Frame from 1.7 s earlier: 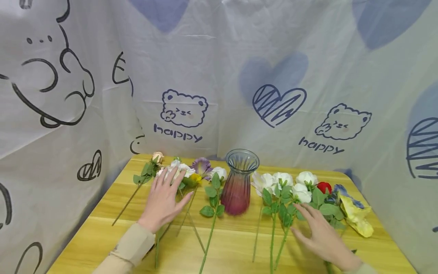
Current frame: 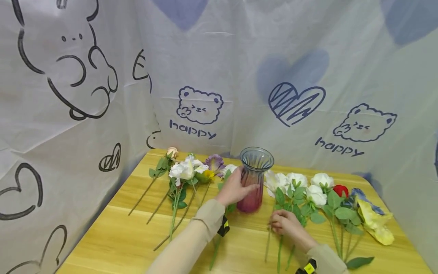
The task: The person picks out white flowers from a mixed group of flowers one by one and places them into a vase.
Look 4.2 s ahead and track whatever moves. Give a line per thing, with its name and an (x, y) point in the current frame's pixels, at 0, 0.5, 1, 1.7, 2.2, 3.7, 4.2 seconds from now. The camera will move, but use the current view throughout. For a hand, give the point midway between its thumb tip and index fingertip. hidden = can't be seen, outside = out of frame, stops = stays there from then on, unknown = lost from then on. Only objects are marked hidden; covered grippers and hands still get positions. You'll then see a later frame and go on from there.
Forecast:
small white iris: (275, 185) (274, 185) (274, 184) (287, 155) (300, 113) (251, 139) (251, 139)
right hand: (266, 213) (269, 204) (270, 201) (276, 186) (282, 155) (273, 162) (279, 190)

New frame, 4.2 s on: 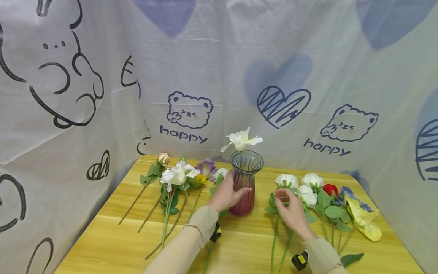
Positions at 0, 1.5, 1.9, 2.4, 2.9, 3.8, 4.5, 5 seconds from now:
white rose with leafy stem: (285, 188) (282, 190) (271, 187) (269, 189) (280, 154) (368, 127) (309, 118) (261, 139)
right hand: (270, 191) (268, 220) (269, 214) (264, 206) (268, 183) (295, 141) (268, 150) (259, 156)

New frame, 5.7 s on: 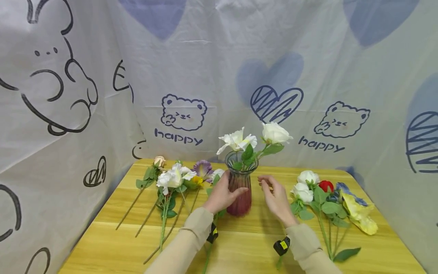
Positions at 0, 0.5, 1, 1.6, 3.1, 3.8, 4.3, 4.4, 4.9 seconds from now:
large white iris: (175, 176) (175, 176) (175, 176) (175, 176) (172, 159) (181, 122) (193, 75) (195, 69) (227, 93)
left hand: (238, 175) (229, 181) (207, 191) (189, 202) (190, 191) (194, 156) (210, 119) (213, 115) (233, 131)
right hand: (257, 176) (257, 194) (254, 203) (224, 209) (233, 209) (252, 185) (246, 184) (245, 184) (248, 186)

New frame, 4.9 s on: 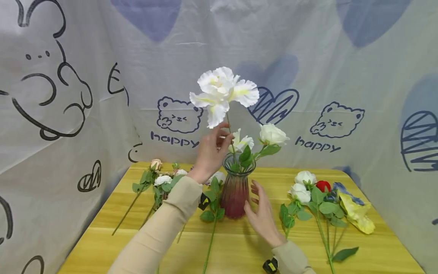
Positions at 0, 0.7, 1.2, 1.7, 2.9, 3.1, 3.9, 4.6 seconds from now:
large white iris: (223, 95) (267, 133) (245, 167) stops
left hand: (230, 132) (245, 156) (227, 161) (205, 176) (216, 221) (218, 223) (204, 220) (196, 217)
right hand: (246, 187) (248, 190) (247, 195) (246, 208) (242, 218) stops

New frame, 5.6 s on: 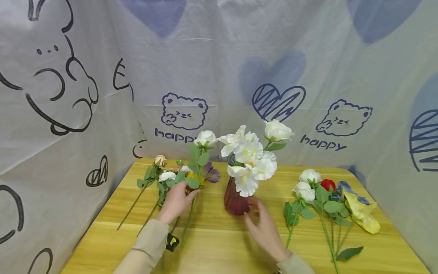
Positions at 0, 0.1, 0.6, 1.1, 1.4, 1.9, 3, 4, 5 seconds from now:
white rose with leafy stem: (202, 153) (199, 144) (189, 107) (183, 84) (178, 77) (193, 80) (242, 115) (237, 134) (237, 134)
left hand: (197, 189) (198, 182) (200, 152) (203, 135) (209, 126) (225, 127) (241, 154) (217, 170) (176, 198)
right hand: (243, 203) (246, 198) (239, 187) (239, 186) (240, 188) (244, 188) (258, 195) (255, 200) (220, 208)

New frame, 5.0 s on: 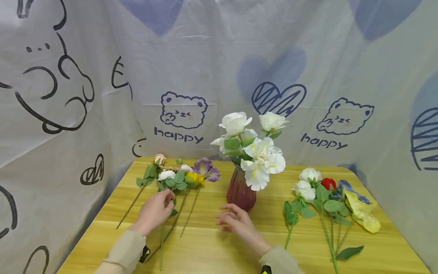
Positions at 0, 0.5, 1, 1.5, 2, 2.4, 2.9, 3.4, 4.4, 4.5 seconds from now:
white peony spray with bud: (171, 182) (171, 182) (171, 182) (171, 183) (170, 183) (171, 182) (167, 174) (162, 150) (207, 106) (210, 100)
left hand: (175, 197) (167, 209) (171, 216) (169, 218) (165, 213) (166, 219) (164, 215) (166, 194) (214, 156) (220, 152)
right hand: (219, 207) (210, 210) (207, 214) (207, 215) (209, 217) (211, 219) (213, 218) (224, 213) (248, 199) (249, 198)

